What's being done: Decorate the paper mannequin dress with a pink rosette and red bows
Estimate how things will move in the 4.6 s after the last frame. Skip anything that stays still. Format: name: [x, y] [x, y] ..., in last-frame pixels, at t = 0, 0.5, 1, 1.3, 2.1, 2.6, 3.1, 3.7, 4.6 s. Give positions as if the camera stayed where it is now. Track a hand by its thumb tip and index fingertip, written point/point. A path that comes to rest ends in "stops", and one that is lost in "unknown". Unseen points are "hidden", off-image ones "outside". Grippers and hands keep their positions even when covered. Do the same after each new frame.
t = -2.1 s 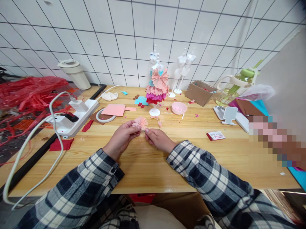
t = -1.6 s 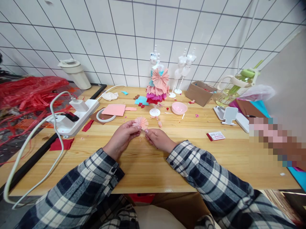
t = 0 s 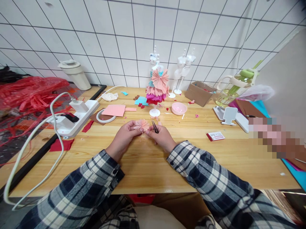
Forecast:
dark metal tweezers: [155, 128] [147, 132] [148, 133] [147, 133] [147, 132] [146, 133] [147, 132] [147, 133] [154, 129]
left hand: [145, 130]/[143, 124] [141, 127]/[140, 122] [142, 128]/[140, 123] [142, 128]/[141, 123] [141, 127]/[140, 123] [142, 127]/[141, 124] [139, 126]/[137, 123] [142, 128]/[141, 124] [146, 130]/[145, 124]
right hand: [145, 132]/[148, 133] [148, 127]/[146, 139] [148, 127]/[148, 138] [147, 129]/[148, 139] [146, 129]/[147, 140] [146, 129]/[148, 140] [147, 128]/[149, 140] [146, 128]/[148, 140] [145, 133]/[147, 134]

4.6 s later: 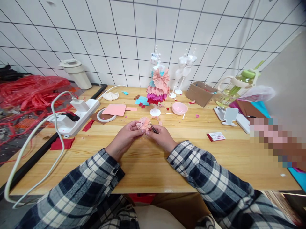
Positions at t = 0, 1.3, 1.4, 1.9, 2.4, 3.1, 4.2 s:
dark metal tweezers: [154, 129] [149, 134] stops

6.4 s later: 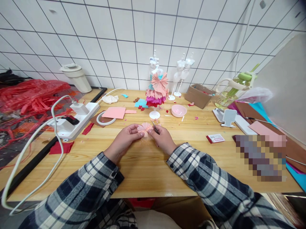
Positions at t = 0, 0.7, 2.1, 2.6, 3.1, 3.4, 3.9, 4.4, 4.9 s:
small pink pleated paper rosette: [145, 128] [140, 123] stops
dark metal tweezers: [156, 129] [149, 133] [146, 136] [146, 136] [146, 135] [146, 135] [144, 132] stops
left hand: [146, 134]/[144, 129] [140, 128]/[139, 124] [142, 129]/[140, 126] [140, 127]/[138, 126] [141, 129]/[139, 126] stops
right hand: [148, 131]/[149, 133] [149, 128]/[147, 135] [145, 133]/[146, 141] stops

